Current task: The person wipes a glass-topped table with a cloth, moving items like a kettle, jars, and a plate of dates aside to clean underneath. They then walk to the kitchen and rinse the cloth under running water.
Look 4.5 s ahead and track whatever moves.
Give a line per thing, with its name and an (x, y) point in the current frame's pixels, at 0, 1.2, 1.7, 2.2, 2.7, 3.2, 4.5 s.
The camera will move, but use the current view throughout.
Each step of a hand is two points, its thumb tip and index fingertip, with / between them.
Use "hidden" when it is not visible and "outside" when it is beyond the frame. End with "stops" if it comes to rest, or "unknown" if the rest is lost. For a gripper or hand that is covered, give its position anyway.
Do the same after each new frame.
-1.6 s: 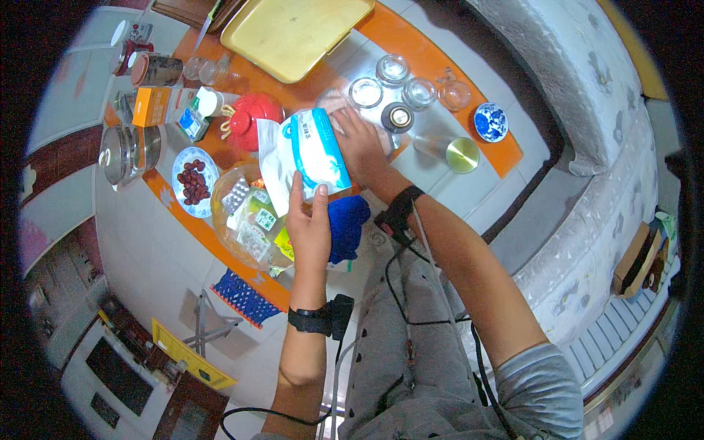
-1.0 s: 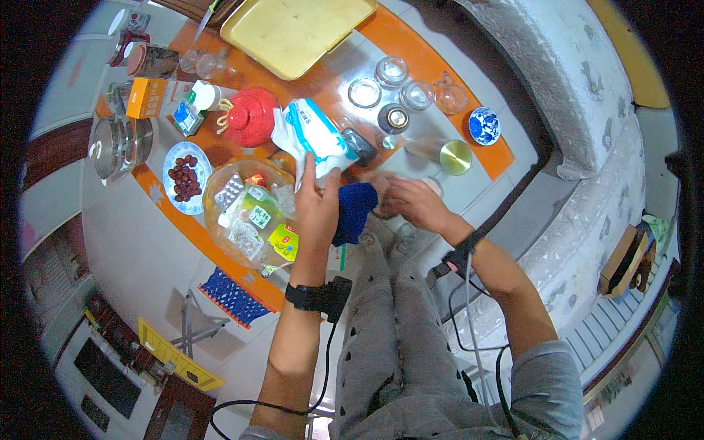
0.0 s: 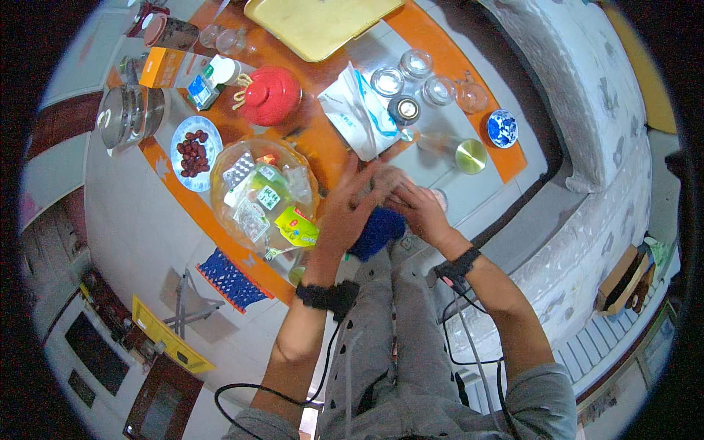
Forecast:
pink cleaning cloth: (394, 185) (313, 107) (353, 175) (457, 197) (459, 158) (416, 210) (482, 92)
blue and white porcelain cup: (502, 129) (502, 129) (502, 129) (502, 129) (502, 129) (502, 129) (455, 182)
left hand: (375, 195)/(374, 168) (348, 263)/(343, 239) (348, 265)/(341, 238) (331, 273)/(324, 250) (333, 274)/(333, 256) (334, 263)/(334, 250) (424, 196)/(419, 188)
right hand: (400, 210)/(391, 196) (313, 124)/(306, 105) (370, 195)/(354, 188) (445, 217)/(443, 199) (450, 187)/(444, 168) (423, 229)/(417, 218) (481, 118)/(480, 97)

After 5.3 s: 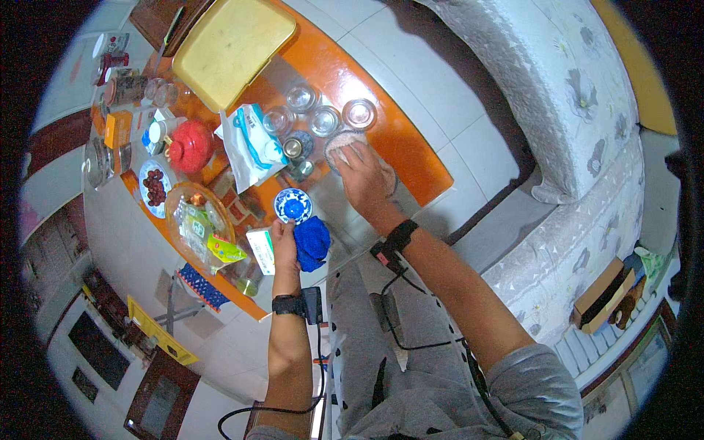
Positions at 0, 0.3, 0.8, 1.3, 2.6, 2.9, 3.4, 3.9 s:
pink cleaning cloth: (350, 152) (333, 167) (409, 141) (457, 185) (258, 280) (244, 268) (166, 217) (230, 280)
left hand: (291, 219)/(290, 223) (290, 218)/(290, 223) (302, 239)/(305, 232) (313, 257)/(321, 254) (250, 311)/(258, 306) (249, 312)/(257, 307) (235, 325)/(245, 317) (227, 319)/(237, 312)
right hand: (344, 168)/(338, 152) (338, 194)/(325, 185) (411, 164)/(404, 150) (459, 198)/(459, 178) (282, 296)/(271, 281) (257, 287)/(241, 275) (177, 236)/(171, 227) (240, 291)/(230, 283)

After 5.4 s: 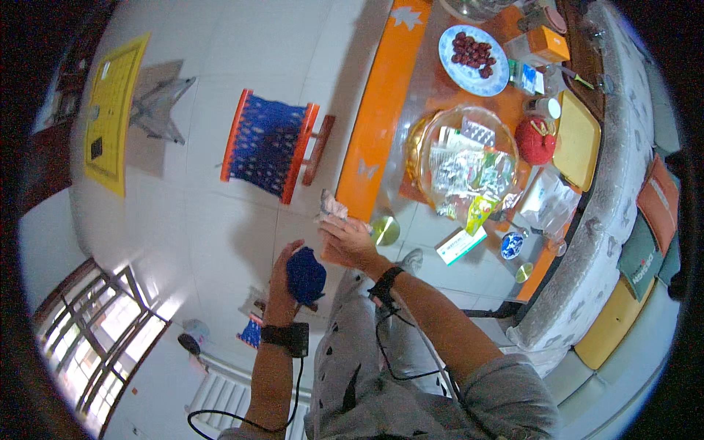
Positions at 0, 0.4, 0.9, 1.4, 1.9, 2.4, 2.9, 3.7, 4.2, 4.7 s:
pink cleaning cloth: (333, 211) (396, 255) (434, 271) (343, 198) (333, 232) (441, 279) (482, 316) (480, 325) (333, 235) (322, 215)
left hand: (289, 250)/(303, 245) (311, 260)/(333, 254) (342, 271)/(361, 263) (296, 271)/(314, 262) (280, 270)/(300, 260) (330, 261)/(349, 245) (367, 278)/(385, 270) (258, 326)/(262, 314) (215, 358)/(217, 343) (233, 370)/(235, 361)
right hand: (331, 247)/(323, 231) (406, 282)/(393, 272) (442, 292)/(427, 286) (347, 214)/(332, 194) (337, 257)/(325, 250) (451, 296)/(444, 289) (489, 309)/(487, 300) (487, 312)/(477, 314) (342, 233)/(348, 223) (314, 200)/(322, 194)

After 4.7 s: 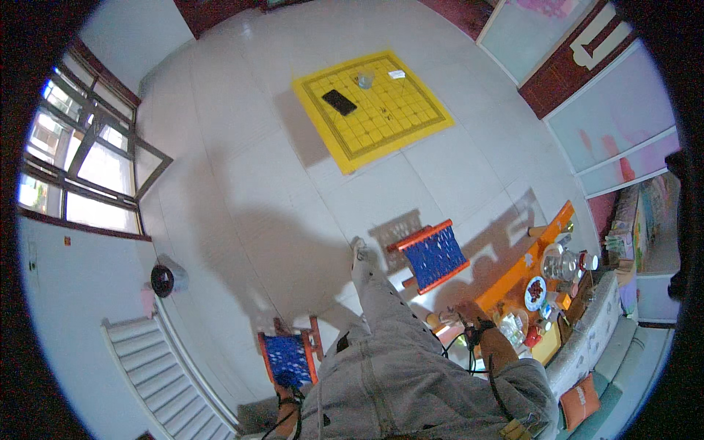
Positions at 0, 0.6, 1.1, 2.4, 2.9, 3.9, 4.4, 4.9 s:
pink cleaning cloth: (449, 316) (394, 198) (366, 177) (326, 96) (304, 102) (323, 97) (328, 97) (318, 95)
left hand: (273, 364)/(278, 358) (206, 256)/(217, 255) (234, 133)/(233, 125) (289, 108)/(289, 103) (290, 107)/(293, 107) (291, 105)/(293, 108) (290, 105)/(293, 107) (228, 99)/(235, 102)
right hand: (455, 307)/(455, 307) (401, 195)/(398, 197) (373, 170)/(372, 173) (332, 94)/(338, 94) (310, 100)/(313, 100) (325, 98)/(328, 98) (327, 98)/(331, 99) (322, 92)/(328, 93)

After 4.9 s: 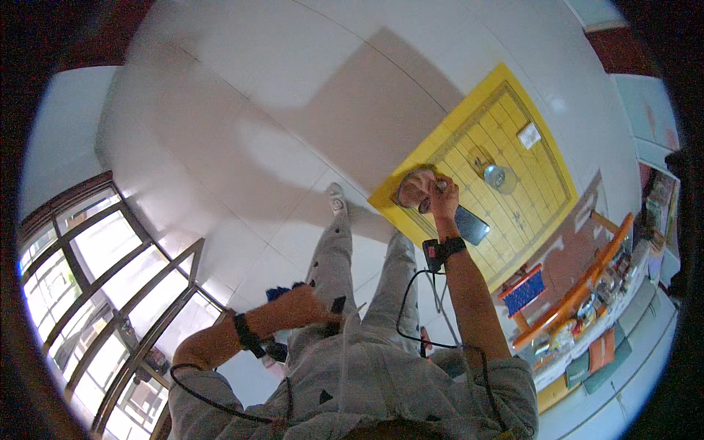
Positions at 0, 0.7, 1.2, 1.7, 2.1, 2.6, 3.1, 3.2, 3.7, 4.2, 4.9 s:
pink cleaning cloth: (416, 188) (423, 202) (419, 191) (392, 73) (321, 33) (274, 44) (242, 4) outside outside outside hidden
left hand: (316, 314)/(331, 315) (252, 303)/(253, 296) (205, 320)/(214, 310) (167, 260)/(181, 247) (136, 222)/(145, 210) (115, 167)/(125, 161) (108, 123)/(118, 121) (105, 102)/(115, 101) (104, 57)/(113, 57) (93, 38)/(99, 39) (114, 23)/(114, 27)
right hand: (422, 185)/(430, 180) (429, 199)/(431, 198) (421, 187)/(429, 179) (392, 73)/(399, 70) (316, 28)/(326, 23) (273, 42)/(283, 43) (238, 3)/(250, 1) outside outside outside unknown

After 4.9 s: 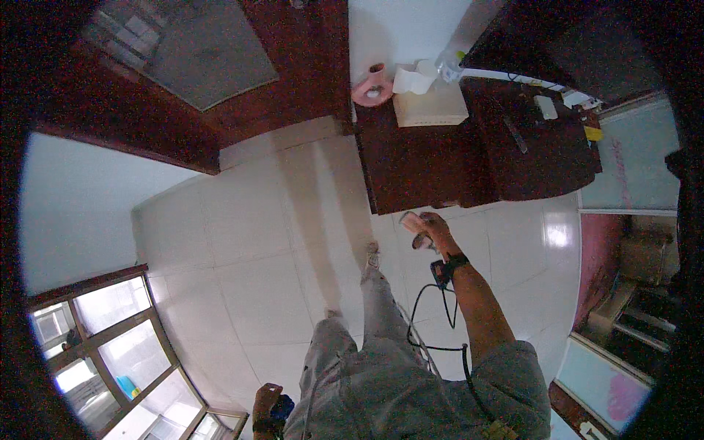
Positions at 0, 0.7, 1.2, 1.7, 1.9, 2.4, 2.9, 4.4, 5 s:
pink cleaning cloth: (416, 227) (381, 161) (428, 305) (371, 350) (347, 395) (249, 431) outside (160, 439) outside
left hand: (281, 388)/(279, 388) (274, 372)/(272, 380) (194, 267)/(187, 277) (223, 179)/(227, 187) (232, 203)/(233, 201) (279, 333)/(287, 329) outside outside outside
right hand: (418, 222)/(418, 217) (385, 163)/(383, 154) (420, 304)/(421, 302) (365, 357)/(378, 356) (349, 406)/(356, 401) outside/(260, 437) outside (155, 436)/(160, 438) outside

